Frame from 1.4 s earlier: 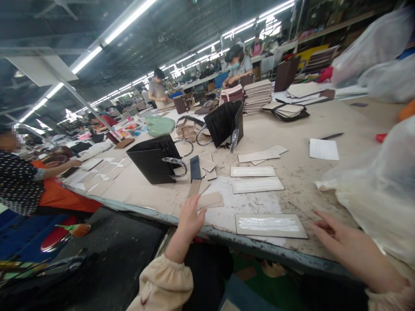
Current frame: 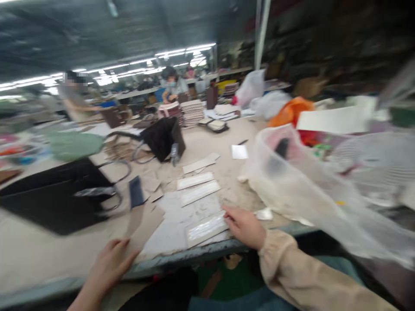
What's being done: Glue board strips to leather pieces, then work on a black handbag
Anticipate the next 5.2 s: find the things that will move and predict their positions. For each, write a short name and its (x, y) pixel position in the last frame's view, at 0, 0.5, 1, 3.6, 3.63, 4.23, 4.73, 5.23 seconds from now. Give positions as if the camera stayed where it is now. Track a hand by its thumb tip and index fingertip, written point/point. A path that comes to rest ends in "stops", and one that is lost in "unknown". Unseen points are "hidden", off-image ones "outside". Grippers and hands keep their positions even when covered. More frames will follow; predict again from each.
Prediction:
tan board strip: (145, 228) (188, 241) (286, 272) hidden hidden (308, 282) (307, 301) outside
right hand: (229, 220)/(221, 210) (262, 245)/(249, 231) (280, 266)/(263, 254) unknown

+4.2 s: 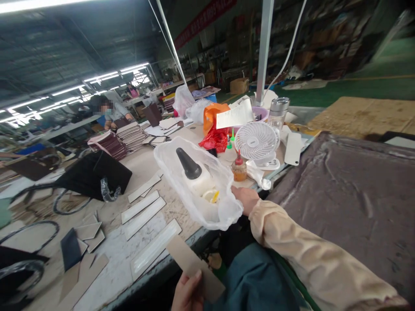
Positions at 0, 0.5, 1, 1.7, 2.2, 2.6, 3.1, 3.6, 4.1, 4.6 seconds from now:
tan board strip: (195, 267) (193, 278) (193, 286) outside outside outside outside outside outside outside
metal scissors: hidden hidden (290, 255) outside outside outside outside outside stops
left hand: (202, 272)/(201, 264) (198, 281)/(198, 270) (196, 287)/(196, 274) outside/(182, 309) outside outside/(193, 310) outside outside outside outside/(196, 310)
right hand: (231, 197)/(233, 194) (248, 194)/(247, 189) (287, 251)/(277, 232) outside outside outside outside outside outside outside

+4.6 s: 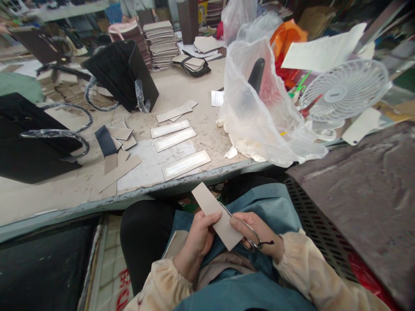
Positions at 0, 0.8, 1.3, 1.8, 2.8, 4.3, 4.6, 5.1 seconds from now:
tan board strip: (217, 216) (210, 214) (205, 213) (197, 201) (185, 164) stops
metal scissors: (246, 225) (311, 176) hidden hidden hidden hidden hidden hidden
right hand: (229, 223)/(235, 234) (304, 181)/(301, 176) unknown

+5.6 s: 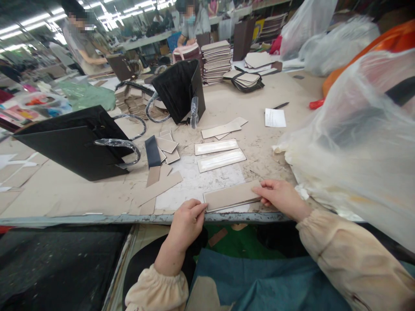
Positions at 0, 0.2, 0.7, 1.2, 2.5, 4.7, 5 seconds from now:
tan board strip: (232, 196) (232, 196) (232, 196) (233, 195) (231, 196) (239, 191) (239, 191)
right hand: (254, 189)/(257, 194) (253, 190)/(257, 194) (259, 186)/(259, 191) (259, 188)/(260, 184) (259, 190)/(258, 182) (235, 209)/(235, 189) (247, 207)/(250, 184)

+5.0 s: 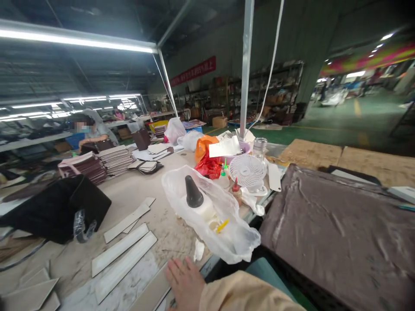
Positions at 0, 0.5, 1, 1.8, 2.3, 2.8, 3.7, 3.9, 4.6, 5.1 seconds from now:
glue-coated leather piece: (152, 293) (145, 303) (95, 304) (8, 304) stops
tan board strip: (151, 291) (145, 301) (93, 301) (9, 302) stops
glue-coated leather piece: (126, 265) (126, 265) (126, 265) (126, 265) (126, 265) (133, 267) outside stops
tan board strip: outside outside outside outside outside (145, 244) outside outside outside outside
right hand: (165, 307)/(165, 270) (166, 291)/(166, 259) (166, 291)/(162, 263) (152, 299)/(150, 279) (159, 272)/(163, 284) (179, 229)/(181, 234) (158, 267)/(162, 271) (157, 269)/(160, 274) (156, 269)/(159, 275) (156, 271)/(159, 277)

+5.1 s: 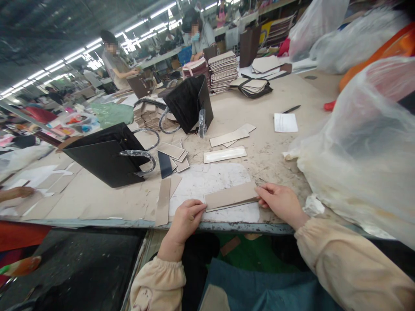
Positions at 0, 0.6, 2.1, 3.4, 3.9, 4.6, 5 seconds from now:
right hand: (257, 189)/(255, 194) (258, 190)/(256, 196) (257, 190)/(256, 196) (258, 190)/(258, 195) (258, 190)/(259, 194) (214, 229)/(217, 200) (240, 210)/(244, 186)

